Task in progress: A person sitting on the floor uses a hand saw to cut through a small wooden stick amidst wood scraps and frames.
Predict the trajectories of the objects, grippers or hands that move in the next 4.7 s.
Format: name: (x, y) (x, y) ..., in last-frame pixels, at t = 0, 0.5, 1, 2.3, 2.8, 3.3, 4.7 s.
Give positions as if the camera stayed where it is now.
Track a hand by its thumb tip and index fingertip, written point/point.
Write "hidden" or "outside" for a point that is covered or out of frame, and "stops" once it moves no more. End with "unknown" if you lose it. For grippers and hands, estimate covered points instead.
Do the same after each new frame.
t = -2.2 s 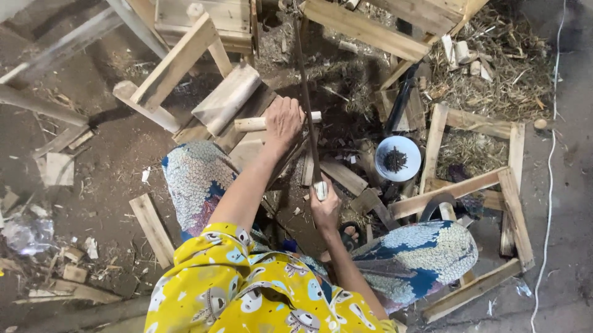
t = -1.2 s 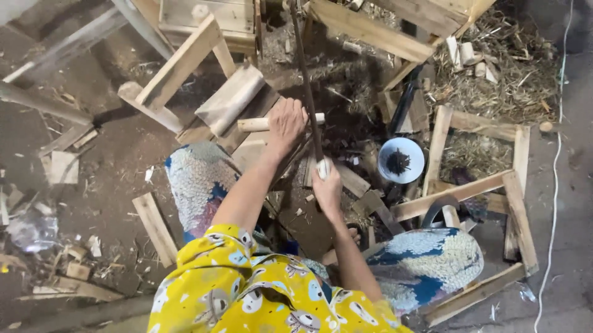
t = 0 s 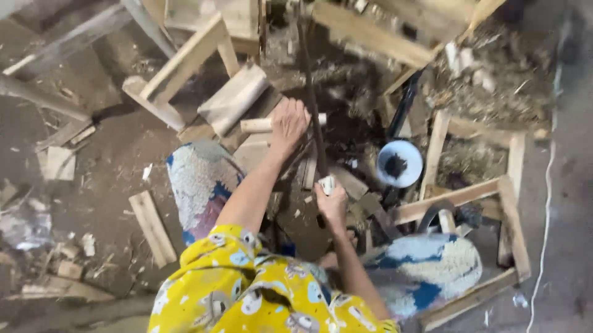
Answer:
hand saw with black handle: (316, 125) (317, 131) (320, 139) (320, 142) (317, 145) (313, 125) (318, 136)
right hand: (315, 186)/(325, 184) (318, 194)/(326, 191) (319, 202)/(327, 194) (319, 205)/(326, 196) (317, 211)/(324, 203) (313, 187)/(321, 181) (318, 199)/(323, 192)

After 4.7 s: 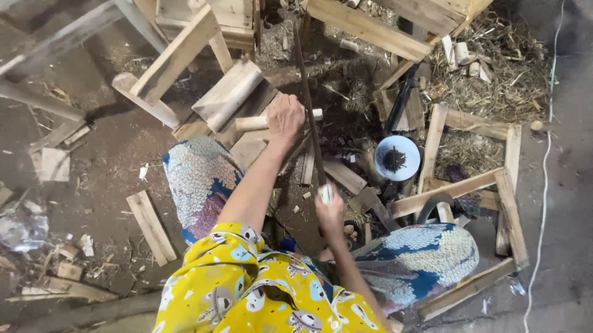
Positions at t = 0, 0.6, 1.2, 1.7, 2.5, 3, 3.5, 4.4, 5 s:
hand saw with black handle: (314, 132) (343, 122) (343, 140) (351, 164) stops
short round wooden stick: (279, 119) (278, 120) (285, 116) (314, 102) (297, 129) (327, 141) (325, 144) (309, 140) (305, 134)
curved billhook knife: (428, 209) (428, 209) (428, 209) (428, 209) (471, 206) (564, 282) (360, 181) (337, 176) (332, 175)
left hand: (295, 101)/(293, 105) (297, 103)/(293, 108) (313, 119)/(313, 105) (323, 101)/(325, 83) (278, 89)/(302, 100) (330, 128)/(333, 111) (336, 155)/(338, 132) (320, 147)/(319, 134) (307, 144)/(305, 119)
right hand: (314, 196)/(319, 189) (336, 177)/(345, 166) (329, 184)/(342, 166) (467, 239)/(500, 242) (441, 247)/(431, 250) (525, 282)/(523, 259) (344, 176)/(338, 185) (330, 173)/(331, 136) (322, 159)/(328, 129)

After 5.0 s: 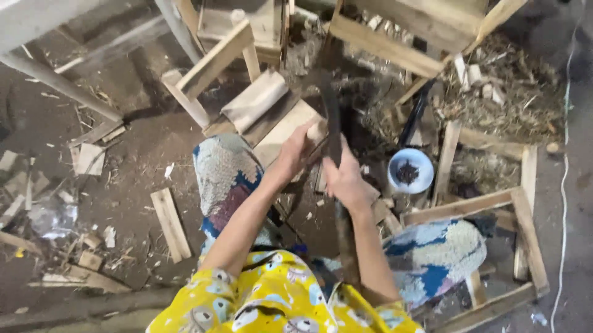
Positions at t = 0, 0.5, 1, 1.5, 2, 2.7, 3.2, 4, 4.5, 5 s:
short round wooden stick: (313, 137) (324, 131) (321, 128) (326, 116) (320, 121) (335, 142) (343, 154) (333, 160) (324, 138) (326, 119)
curved billhook knife: (337, 171) (348, 166) (348, 158) (360, 147) (347, 160) (378, 166) (381, 172) (374, 181) (356, 170) (351, 157)
left hand: (315, 147)/(314, 123) (330, 142)/(328, 125) (320, 133)/(323, 120) (323, 123)/(323, 109) (317, 129)/(317, 113) (338, 169)/(338, 156) (333, 172)/(349, 163) (344, 170)/(339, 148) (324, 141)/(329, 127) (330, 129)/(329, 114)
right hand: (329, 157)/(334, 131) (343, 152)/(346, 126) (346, 159)/(352, 131) (350, 150)/(357, 126) (337, 147)/(347, 118) (362, 167)/(366, 128) (363, 176)/(365, 137) (352, 189)/(340, 176) (343, 170)/(338, 163) (342, 144)/(343, 117)

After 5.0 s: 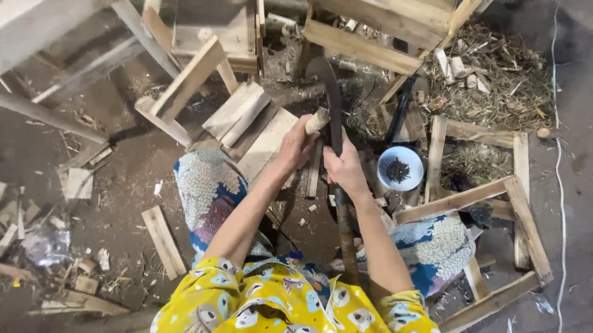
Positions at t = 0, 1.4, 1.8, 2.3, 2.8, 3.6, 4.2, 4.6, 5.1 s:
short round wooden stick: (313, 125) (307, 133) (309, 129) (301, 129) (287, 147) (297, 149) (301, 142) (301, 140) (298, 133)
curved billhook knife: (338, 162) (330, 169) (338, 163) (326, 159) (371, 166) (343, 173) (333, 173) (332, 167) (321, 173)
left hand: (318, 134)/(316, 119) (311, 147)/(309, 129) (305, 130)/(313, 128) (302, 140)/(297, 124) (312, 157)/(311, 144) (313, 158)/(313, 146) (302, 150)/(303, 137) (298, 143)/(299, 129) (303, 143)/(303, 130)
right hand: (328, 150)/(328, 122) (323, 160)/(324, 133) (330, 168)/(326, 138) (319, 165)/(321, 138) (357, 157)/(351, 153) (328, 167)/(319, 157) (320, 175)/(313, 154) (319, 171)/(315, 149) (310, 166)/(314, 138)

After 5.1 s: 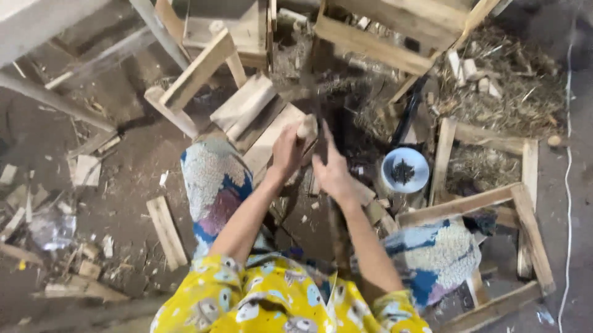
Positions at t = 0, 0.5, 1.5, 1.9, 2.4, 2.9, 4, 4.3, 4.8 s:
curved billhook knife: (326, 171) (378, 167) (333, 168) (333, 161) (338, 165) (354, 165) (333, 166) (335, 166) (330, 165)
left hand: (309, 140)/(310, 127) (320, 156)/(320, 131) (308, 148)/(310, 132) (307, 137)/(310, 123) (306, 140)/(307, 127) (319, 152)/(321, 140) (315, 142)/(311, 132) (314, 142)/(309, 133) (314, 140)/(314, 129)
right hand: (315, 164)/(320, 136) (359, 164)/(361, 125) (319, 163)/(313, 153) (323, 147)/(328, 122) (328, 161)/(330, 131) (340, 156)/(338, 150) (321, 164)/(318, 142) (324, 166)/(323, 142) (325, 161)/(328, 128)

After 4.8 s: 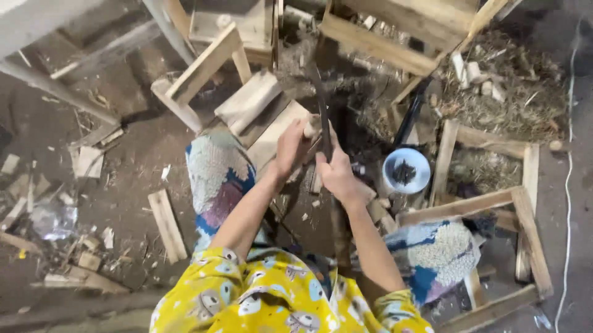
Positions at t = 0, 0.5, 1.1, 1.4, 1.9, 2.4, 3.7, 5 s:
short round wooden stick: (310, 130) (306, 129) (319, 128) (316, 130) (310, 133) (321, 138) (317, 141) (296, 160)
curved billhook knife: (329, 162) (326, 165) (339, 164) (342, 165) (345, 164) (362, 167) (349, 168) (319, 176)
left hand: (313, 139)/(313, 127) (306, 141)/(309, 131) (327, 153)/(325, 139) (323, 146)/(320, 128) (326, 152)/(317, 153) (325, 154)/(329, 138) (325, 154)/(324, 128) (312, 139)/(307, 166)
right hand: (324, 158)/(327, 126) (317, 161)/(320, 125) (331, 159)/(330, 156) (333, 161)/(332, 150) (340, 164)/(348, 180) (353, 157)/(372, 185) (335, 166)/(328, 150) (321, 189)/(331, 136)

